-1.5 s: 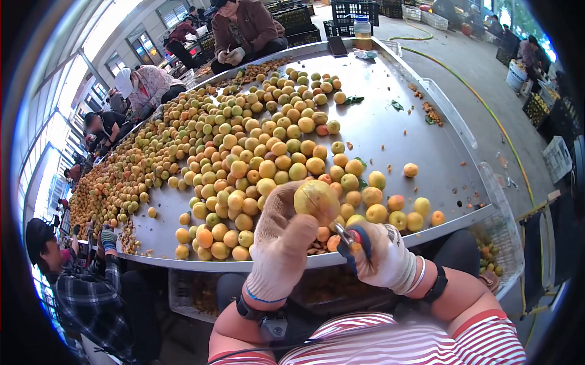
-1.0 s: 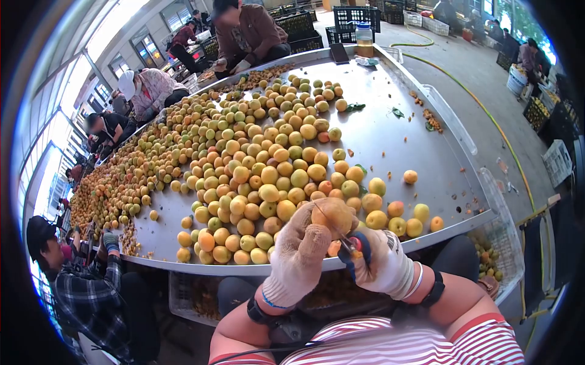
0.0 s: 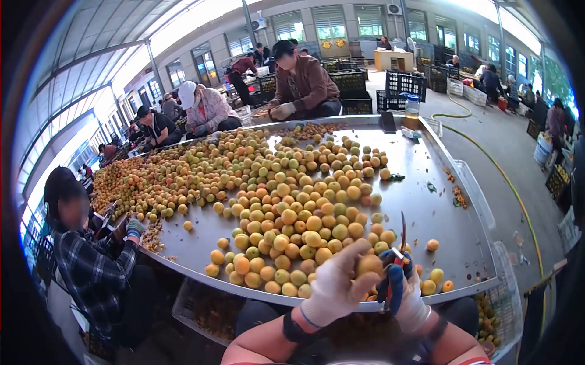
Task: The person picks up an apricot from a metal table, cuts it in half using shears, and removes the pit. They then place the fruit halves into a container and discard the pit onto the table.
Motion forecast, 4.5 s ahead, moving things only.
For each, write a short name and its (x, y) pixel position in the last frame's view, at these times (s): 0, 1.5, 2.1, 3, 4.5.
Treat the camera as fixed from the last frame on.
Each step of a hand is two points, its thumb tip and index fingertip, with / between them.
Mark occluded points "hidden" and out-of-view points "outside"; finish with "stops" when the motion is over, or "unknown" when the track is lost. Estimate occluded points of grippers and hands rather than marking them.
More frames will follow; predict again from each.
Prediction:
red-handled curved cutting tool: (400, 254) (401, 257) (369, 310) hidden (443, 330)
yellow apricot: (369, 267) (360, 256) (357, 251) (366, 260) hidden
left hand: (378, 272)/(367, 247) (349, 238)/(372, 244) (352, 254)/(365, 239) (364, 265)/(372, 247) (393, 309)/(397, 298)
right hand: (390, 267)/(385, 259) (389, 270)/(383, 273) (366, 319)/(368, 314) unknown

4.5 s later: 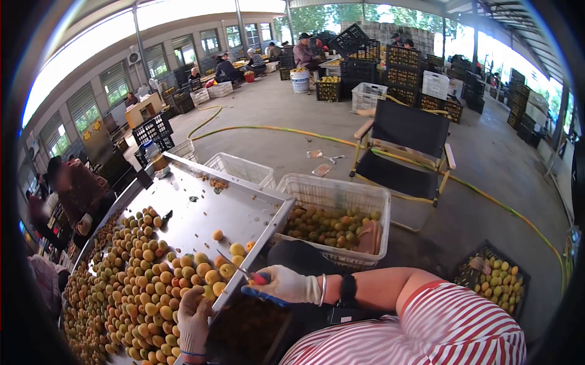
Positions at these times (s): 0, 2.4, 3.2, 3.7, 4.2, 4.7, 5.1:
red-handled curved cutting tool: (253, 276) (204, 232) (194, 231) (203, 238) (197, 236) (172, 270) (180, 253)
left hand: (205, 299)/(203, 291) (184, 299)/(174, 287) (188, 310)/(188, 306) (196, 285)/(188, 269) (194, 283)/(184, 270) (179, 284)/(178, 283) (191, 292)/(191, 291)
right hand: (248, 288)/(246, 289) (197, 268)/(186, 247) (193, 264)/(184, 244) (196, 241)/(186, 244) (186, 236)/(192, 247) (170, 273)/(170, 271) (178, 265)/(181, 264)

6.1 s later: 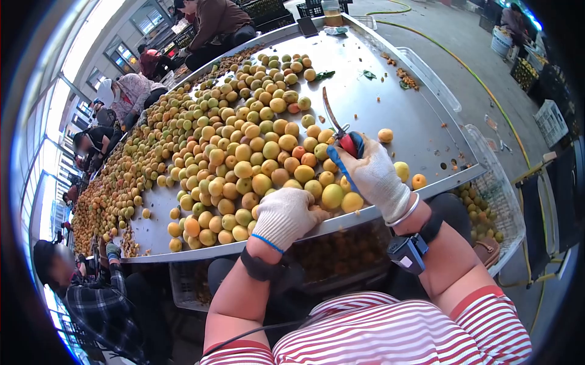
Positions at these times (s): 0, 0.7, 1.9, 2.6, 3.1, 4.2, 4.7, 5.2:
red-handled curved cutting tool: (342, 134) (335, 143) (314, 170) (310, 178) (317, 174) (327, 153) (322, 165) (328, 176)
left hand: (323, 215)/(307, 212) (312, 217)/(307, 211) (297, 208)/(297, 164) (293, 195)/(290, 165) (293, 202)/(280, 173) (293, 183)/(282, 160) (312, 226)/(289, 193) (318, 257)/(295, 222)
right hand: (334, 147)/(337, 148) (330, 155)/(332, 158) (317, 183)/(326, 164) (314, 180)/(310, 200) (322, 174)/(308, 182) (331, 163)/(327, 170) (326, 208)/(323, 167) (331, 209)/(328, 181)

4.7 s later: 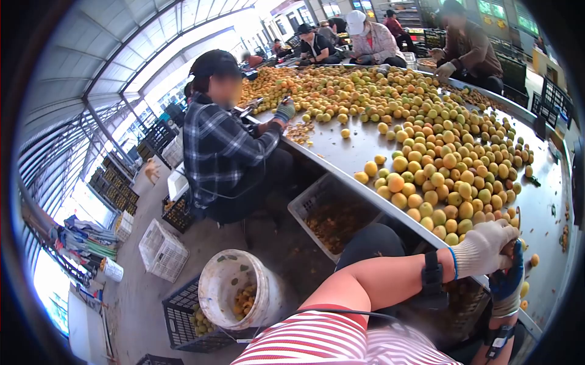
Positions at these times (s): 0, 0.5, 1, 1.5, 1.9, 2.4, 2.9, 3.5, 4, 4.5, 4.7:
red-handled curved cutting tool: (518, 239) (515, 249) (519, 260) (519, 257) (521, 261) (534, 247) (531, 238) (522, 244) (518, 244) (509, 259) (506, 260)
orange blushed apricot: hidden hidden (504, 285) (503, 293) (507, 282) (514, 257) (518, 238) (509, 230) (510, 222) (513, 228) (513, 231)
left hand: (504, 265)/(512, 237) (505, 281)/(509, 254) (497, 305)/(506, 282) (496, 312)/(508, 286) (500, 301)/(512, 276) (518, 269)/(526, 248) (519, 247)/(522, 229) (508, 240)/(510, 224) (509, 234)/(513, 215) (512, 245)/(518, 218) (511, 248)/(517, 222)
right hand: (498, 265)/(515, 241) (499, 268)/(512, 251) (496, 282)/(513, 259) (493, 286)/(511, 265) (499, 285)/(508, 267) (526, 253)/(521, 244) (523, 243)/(523, 237) (510, 258)/(513, 249) (515, 247)/(510, 243) (505, 266)/(505, 260) (503, 266)/(504, 259)

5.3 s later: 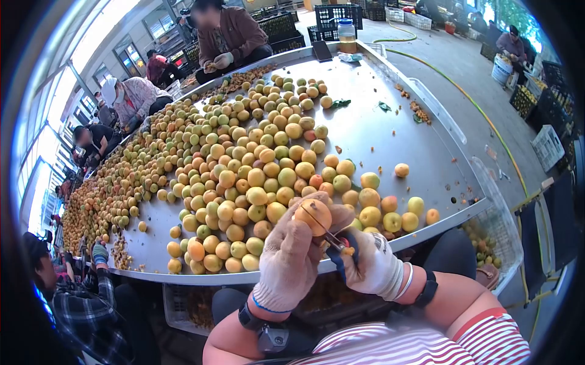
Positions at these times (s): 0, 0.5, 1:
left hand: (299, 222)/(323, 199) (301, 208)/(318, 187) (308, 209)/(320, 195)
right hand: (335, 253)/(336, 236) (338, 242)/(342, 232) (338, 241)/(343, 228)

